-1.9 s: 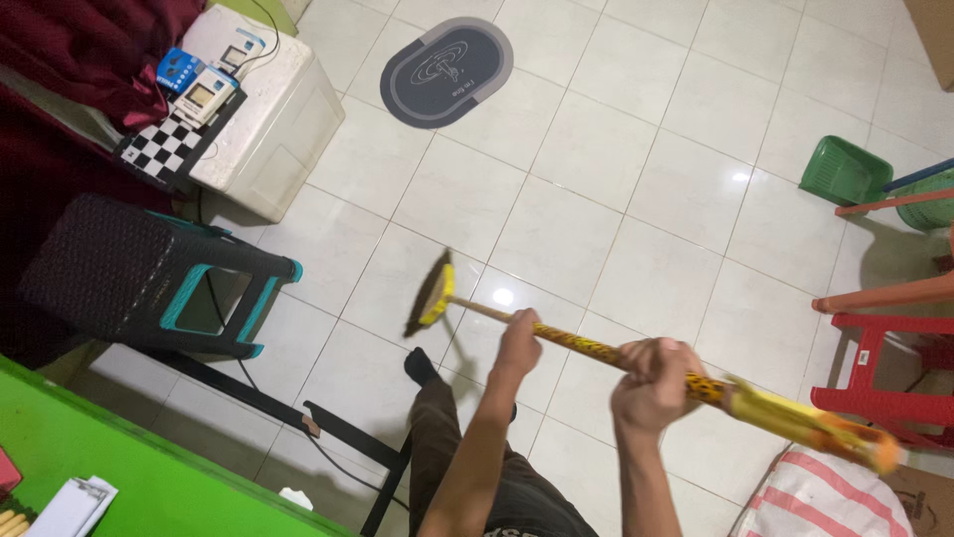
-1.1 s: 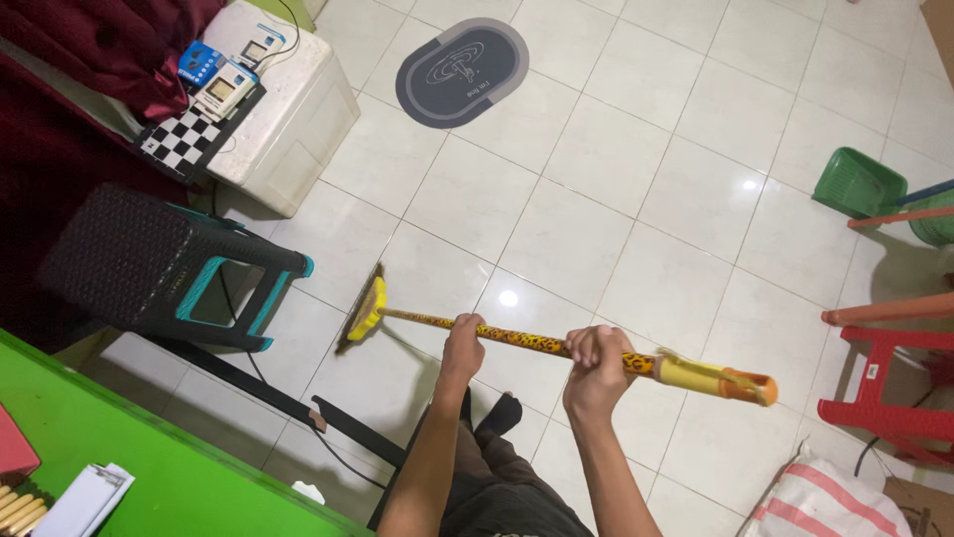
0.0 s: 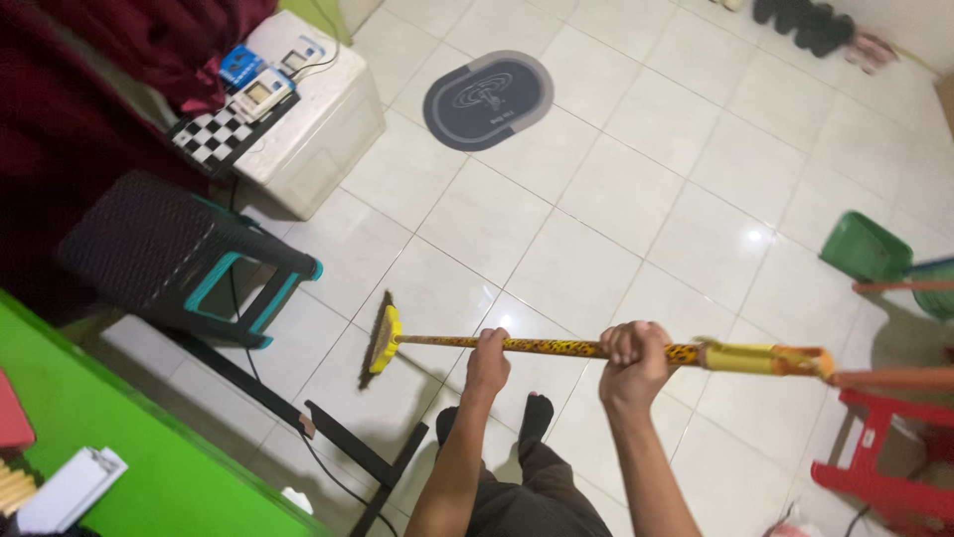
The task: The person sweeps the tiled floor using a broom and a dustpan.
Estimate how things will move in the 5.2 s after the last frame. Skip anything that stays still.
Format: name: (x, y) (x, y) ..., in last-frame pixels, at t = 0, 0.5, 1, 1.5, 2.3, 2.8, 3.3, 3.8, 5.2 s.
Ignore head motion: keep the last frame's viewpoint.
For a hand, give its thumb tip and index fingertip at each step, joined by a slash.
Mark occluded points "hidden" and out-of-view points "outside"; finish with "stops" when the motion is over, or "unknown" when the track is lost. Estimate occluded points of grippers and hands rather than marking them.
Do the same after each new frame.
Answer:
yellow broom with leopard-print handle: (525, 345) (533, 343) (506, 348) (560, 330) (569, 329) (561, 321) (559, 343) (543, 344) (551, 416)
left hand: (498, 355)/(507, 339) (506, 349)/(508, 337) (473, 356)/(480, 341) (526, 340)/(530, 330) (537, 338)/(542, 326) (531, 333)/(536, 319) (531, 352)/(533, 340) (512, 351)/(517, 340) (512, 405)/(521, 395)
right hand: (643, 325)/(642, 356) (623, 316)/(625, 349) (577, 320)/(582, 352) (662, 295)/(665, 330) (663, 306)/(661, 335) (687, 278)/(687, 309) (664, 314)/(664, 346) (662, 308)/(663, 336) (671, 444)/(663, 479)

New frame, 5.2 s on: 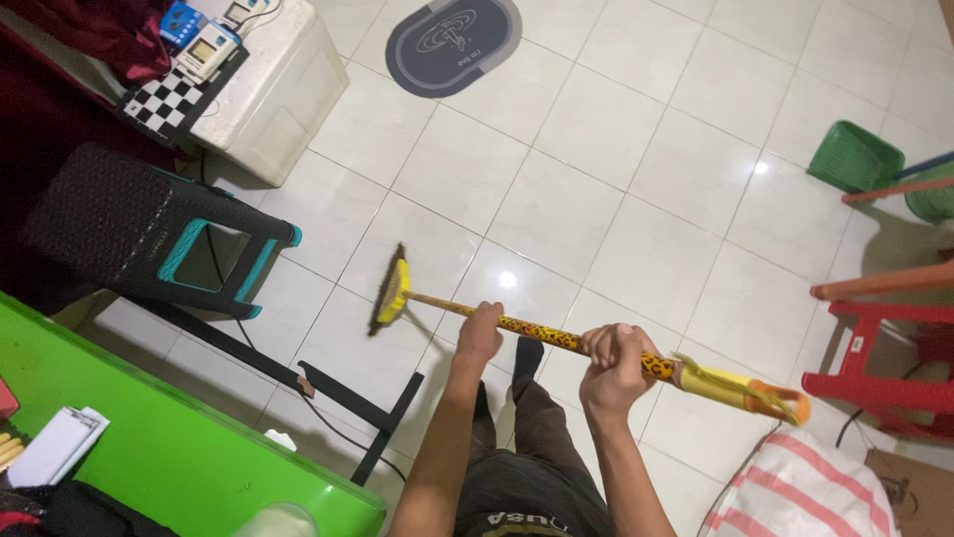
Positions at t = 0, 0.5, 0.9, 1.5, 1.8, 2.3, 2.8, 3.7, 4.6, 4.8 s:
yellow broom with leopard-print handle: (520, 327) (608, 369) (545, 362) (623, 387) (572, 351) (591, 347) (591, 340) (598, 321) (622, 346) (570, 332)
left hand: (491, 328)/(498, 318) (573, 360)/(582, 355) (511, 351)/(523, 341) (583, 372)/(591, 367) (534, 334)/(547, 327) (555, 334)/(565, 325) (556, 329)/(566, 320) (555, 315)/(567, 304) (580, 336)/(593, 330) (532, 317)/(544, 314)
right hand: (624, 327)/(617, 360) (779, 406)/(759, 443) (657, 387)/(646, 419) (792, 438)/(769, 478) (707, 388)/(691, 415) (700, 379)/(683, 410) (713, 374)/(698, 402) (716, 340)/(702, 371) (775, 399)/(754, 428) (678, 367)/(659, 394)

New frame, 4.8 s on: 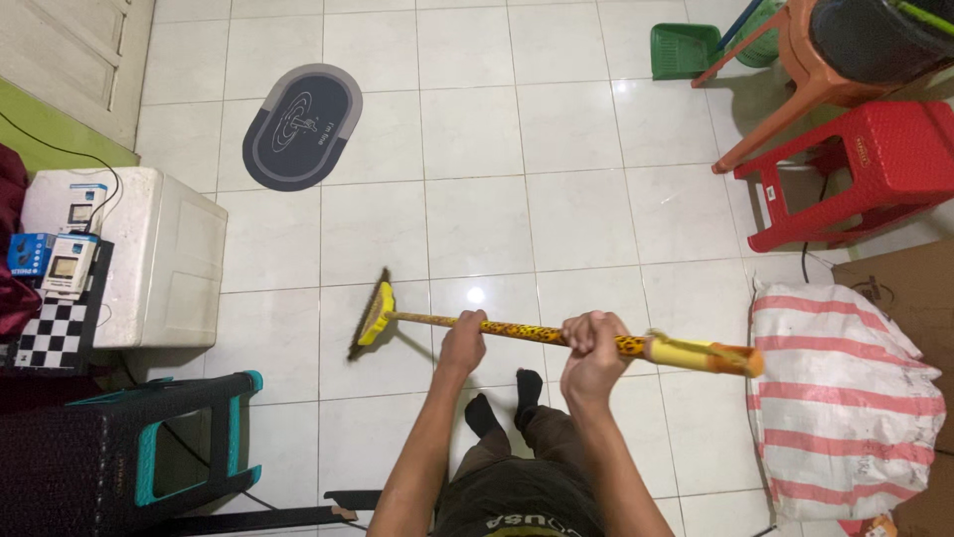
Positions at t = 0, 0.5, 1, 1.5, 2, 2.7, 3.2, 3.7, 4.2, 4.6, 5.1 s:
yellow broom with leopard-print handle: (505, 330) (568, 334) (504, 333) (578, 340) (521, 337) (602, 342) (531, 351) (602, 341) (567, 347) (574, 348) (594, 332)
left hand: (475, 331)/(483, 322) (538, 335)/(545, 328) (475, 335)/(483, 323) (547, 340)/(553, 332) (489, 335)/(501, 324) (568, 341)/(578, 330) (497, 355)/(505, 342) (562, 341)/(568, 330) (521, 349)/(528, 336) (532, 352)/(539, 337) (551, 339)/(559, 327)
right hand: (595, 312)/(593, 344) (681, 333)/(675, 371) (596, 320)/(593, 350) (690, 341)/(687, 380) (626, 330)/(623, 362) (755, 343)/(746, 383) (639, 332)/(637, 365) (716, 327)/(712, 362) (663, 333)/(664, 363) (663, 337)/(661, 369) (723, 302)/(724, 333)

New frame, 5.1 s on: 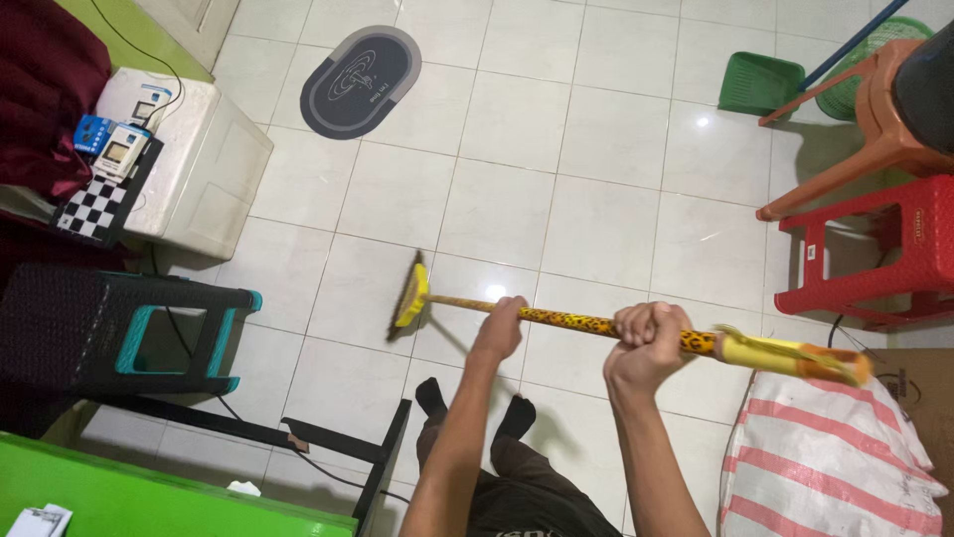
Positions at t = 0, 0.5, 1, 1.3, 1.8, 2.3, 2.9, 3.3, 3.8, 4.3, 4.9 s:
yellow broom with leopard-print handle: (544, 316) (538, 327) (556, 323) (514, 338) (572, 318) (524, 330) (610, 329) (543, 334) (561, 353) (554, 345) (569, 361)
left hand: (512, 320)/(524, 311) (513, 331)/(520, 320) (531, 325)/(535, 318) (494, 344)/(498, 335) (551, 318)/(553, 311) (500, 336)/(501, 328) (577, 329)/(581, 319) (514, 327)/(524, 321) (534, 345)/(539, 340) (532, 343)/(539, 333) (546, 352)/(553, 347)
right hand: (662, 306)/(655, 338) (627, 315)/(624, 349) (691, 315)/(684, 349) (619, 324)/(616, 358) (675, 316)/(680, 355) (639, 312)/(638, 346) (763, 331)/(760, 371) (671, 352)/(662, 384) (656, 379)/(645, 411) (688, 386)/(671, 418) (682, 405)/(657, 432)

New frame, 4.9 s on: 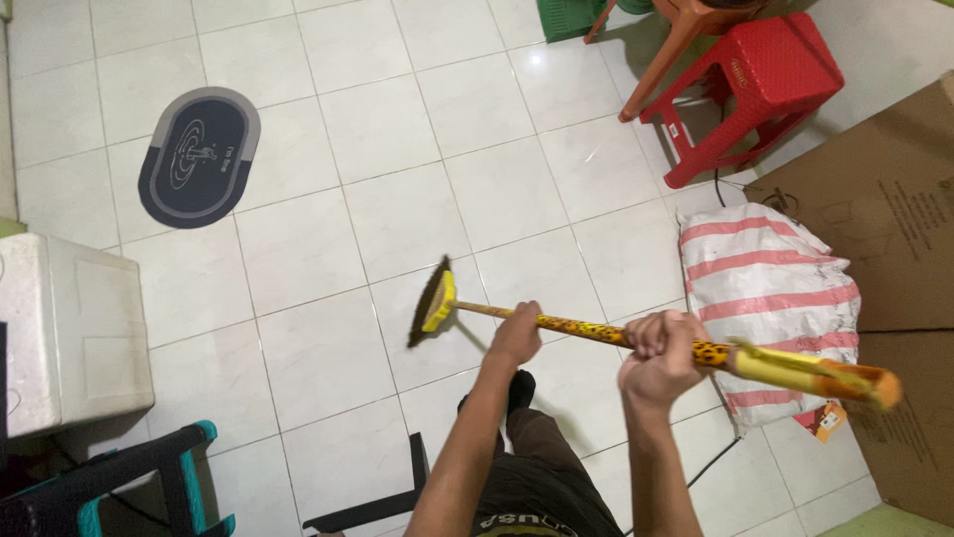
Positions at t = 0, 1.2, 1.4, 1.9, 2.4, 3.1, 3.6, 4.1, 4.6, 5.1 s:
yellow broom with leopard-print handle: (559, 324) (541, 320) (524, 321) (539, 317) (578, 297) (649, 280) (577, 315) (647, 289) (597, 305) (659, 275)
left hand: (530, 325)/(534, 318) (513, 323)/(517, 314) (496, 324)/(499, 314) (501, 323)/(508, 309) (539, 314)/(545, 298) (601, 298)/(606, 283) (537, 334)/(538, 316) (599, 305)/(604, 288) (553, 323)/(556, 306) (614, 291)/(616, 279)
right hand: (672, 313)/(664, 345) (655, 301)/(656, 333) (631, 298)/(634, 333) (617, 289)/(616, 322) (703, 253)/(705, 283) (800, 227)/(802, 261) (683, 267)/(691, 293) (779, 241)/(786, 273) (714, 260)/(721, 286) (816, 222)/(825, 253)

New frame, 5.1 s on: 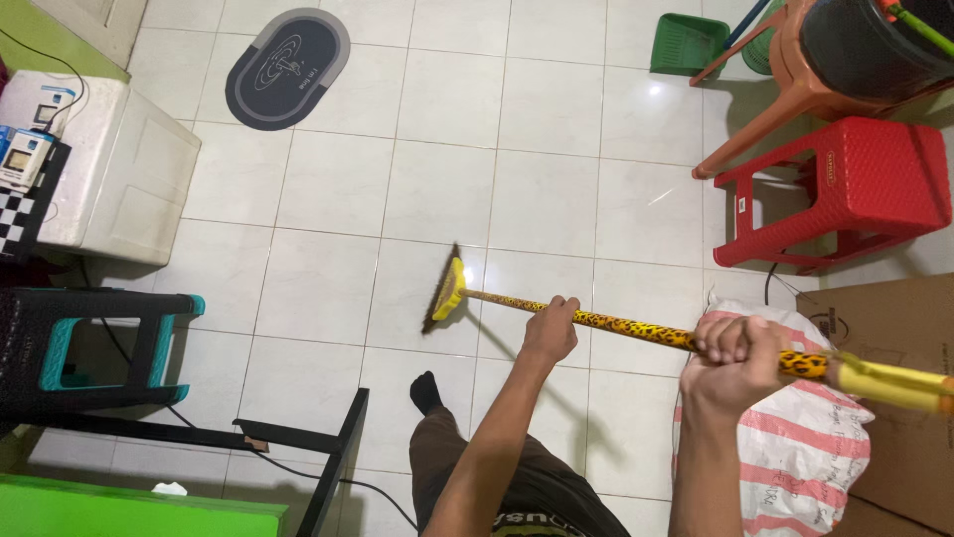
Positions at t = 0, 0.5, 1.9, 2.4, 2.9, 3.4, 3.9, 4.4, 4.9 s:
yellow broom with leopard-print handle: (598, 321) (521, 332) (595, 338) (570, 335) (535, 350) (515, 348) (553, 369) (508, 365) (520, 383)
left hand: (565, 324)/(572, 313) (491, 338)/(498, 324) (557, 332)/(565, 326) (531, 333)/(546, 321) (506, 346)/(514, 333) (485, 340)/(498, 330) (527, 362)/(535, 351) (482, 358)/(493, 344) (498, 374)/(505, 360)
right hand: (756, 320)/(751, 356) (637, 319)/(634, 349) (722, 348)/(713, 383) (714, 350)/(706, 377) (634, 358)/(625, 390) (621, 355)/(612, 387) (658, 399)/(646, 437) (629, 384)/(617, 420) (616, 415)/(601, 447)

